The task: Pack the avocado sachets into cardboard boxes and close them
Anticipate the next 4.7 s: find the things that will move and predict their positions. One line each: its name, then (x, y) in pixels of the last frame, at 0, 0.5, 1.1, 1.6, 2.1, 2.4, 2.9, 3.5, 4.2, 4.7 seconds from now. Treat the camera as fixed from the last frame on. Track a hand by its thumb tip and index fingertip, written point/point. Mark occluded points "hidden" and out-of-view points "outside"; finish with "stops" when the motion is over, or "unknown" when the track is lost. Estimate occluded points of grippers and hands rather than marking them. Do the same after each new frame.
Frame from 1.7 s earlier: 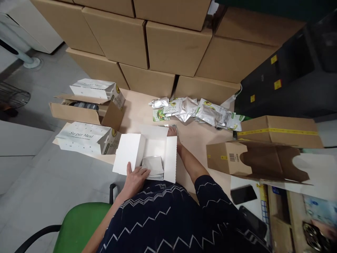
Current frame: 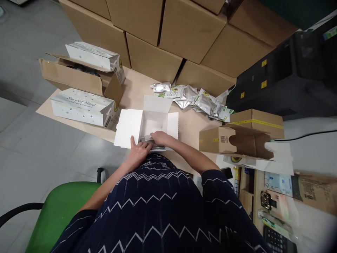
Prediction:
silver avocado sachet: (151, 141) (153, 140) (155, 145) (154, 147) (155, 147) (155, 145) (155, 145) (155, 145) (155, 145) hidden
silver avocado sachet: (161, 87) (161, 87) (161, 87) (161, 87) (161, 87) (161, 87) (158, 88) (172, 105) (195, 108) (153, 135)
left hand: (148, 149)/(152, 146) (147, 149)/(150, 140) (148, 149)/(151, 135) (150, 140)/(147, 142) (148, 141)/(150, 145) (145, 142)/(150, 145) (146, 143)/(150, 146) (146, 141)/(150, 144) (149, 142)/(151, 144) unknown
right hand: (153, 142)/(152, 139) (155, 140)/(151, 140) (156, 148)/(154, 147) (156, 149)/(154, 146) (157, 148)/(156, 144) (177, 94)/(169, 96) (161, 90)/(158, 84) (175, 99)/(174, 100) (192, 112)/(195, 108) (151, 133)/(151, 131)

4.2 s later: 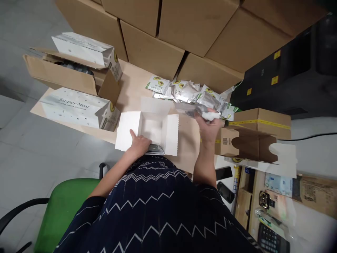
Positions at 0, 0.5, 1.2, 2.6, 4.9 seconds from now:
silver avocado sachet: (196, 110) (151, 137) (153, 141) stops
silver avocado sachet: (158, 84) (158, 84) (158, 84) (189, 92) (154, 132)
silver avocado sachet: (187, 93) (187, 93) (187, 93) (187, 93) (180, 102)
right hand: (192, 115)/(196, 110) (149, 135)/(150, 132) (153, 143)/(152, 139) (199, 93)/(196, 93) (180, 111)/(182, 111)

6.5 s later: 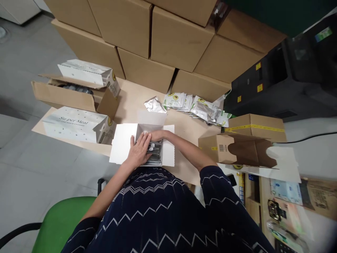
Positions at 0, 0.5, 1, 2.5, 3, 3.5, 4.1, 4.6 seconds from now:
silver avocado sachet: (155, 105) (155, 105) (158, 108) (153, 141) (156, 140) (156, 140) (156, 140) hidden
green and white avocado sachet: hidden (163, 106) (163, 106) (163, 106) (163, 106) (158, 109) (204, 110) (150, 133)
left hand: (149, 152)/(150, 135) (149, 152)/(150, 138) (149, 152)/(150, 138) (148, 143)/(149, 131) stops
right hand: (145, 141)/(145, 144) (169, 105)/(171, 108) (161, 111)/(163, 113) (148, 137)/(146, 140) (172, 104)/(171, 107) (166, 117)/(166, 115) (209, 116)/(210, 115) (153, 129)/(154, 129)

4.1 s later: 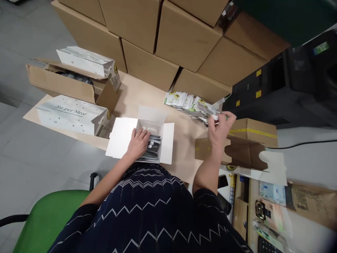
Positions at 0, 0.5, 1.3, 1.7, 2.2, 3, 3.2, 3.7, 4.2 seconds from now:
green and white avocado sachet: (206, 110) (150, 129) (152, 133) (154, 135) (154, 135) hidden hidden hidden hidden
green and white avocado sachet: hidden hidden hidden (183, 101) (179, 100) (160, 119) (149, 127) (146, 127) hidden
left hand: (148, 139)/(151, 133) (147, 139)/(151, 134) (148, 139)/(149, 126) (149, 139)/(152, 131) (148, 139)/(151, 132) (149, 139)/(153, 132) (148, 139)/(153, 132) (148, 139)/(151, 132) (148, 138)/(150, 125)
right hand: (210, 116)/(210, 115) (153, 125)/(154, 125) (149, 132)/(148, 132) (185, 102)/(185, 103) (176, 105)/(178, 104) (180, 123)/(173, 122) (159, 125)/(152, 126) (150, 132)/(147, 132) unknown

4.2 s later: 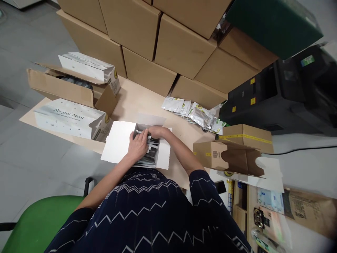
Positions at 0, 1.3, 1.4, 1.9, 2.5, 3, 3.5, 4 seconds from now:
green and white avocado sachet: hidden (172, 129) (175, 124) (153, 128) (146, 130) (153, 133) hidden hidden
green and white avocado sachet: (172, 105) (172, 105) (172, 105) (172, 105) (172, 105) (172, 105) (171, 115) (170, 123)

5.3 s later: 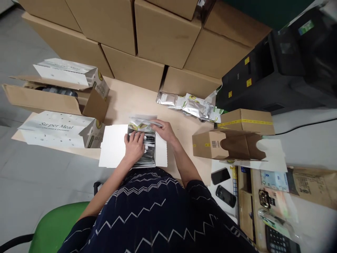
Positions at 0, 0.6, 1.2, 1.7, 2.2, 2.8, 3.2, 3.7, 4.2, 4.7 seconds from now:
green and white avocado sachet: (143, 124) (138, 128) (139, 129) (138, 130) (143, 130) (143, 130) hidden hidden hidden hidden
silver avocado sachet: (195, 106) (195, 106) (195, 106) (195, 106) (195, 107) (193, 106) (147, 124) (141, 128) stops
left hand: (143, 143)/(145, 133) (143, 142)/(145, 133) (142, 143)/(144, 134) (141, 143)/(143, 134) (141, 144)/(144, 135) (141, 144)/(144, 135) (141, 144)/(141, 129) (140, 144)/(142, 132) (140, 144)/(143, 133) (139, 165)/(139, 160)
right hand: (150, 126)/(147, 125) (144, 130)/(143, 131) (144, 130)/(143, 132) (143, 133)/(141, 134) (200, 114)/(196, 117) (193, 115)/(193, 117) (161, 125)/(157, 122) (148, 128)/(147, 130) (145, 129)/(145, 130) (155, 123)/(157, 120)

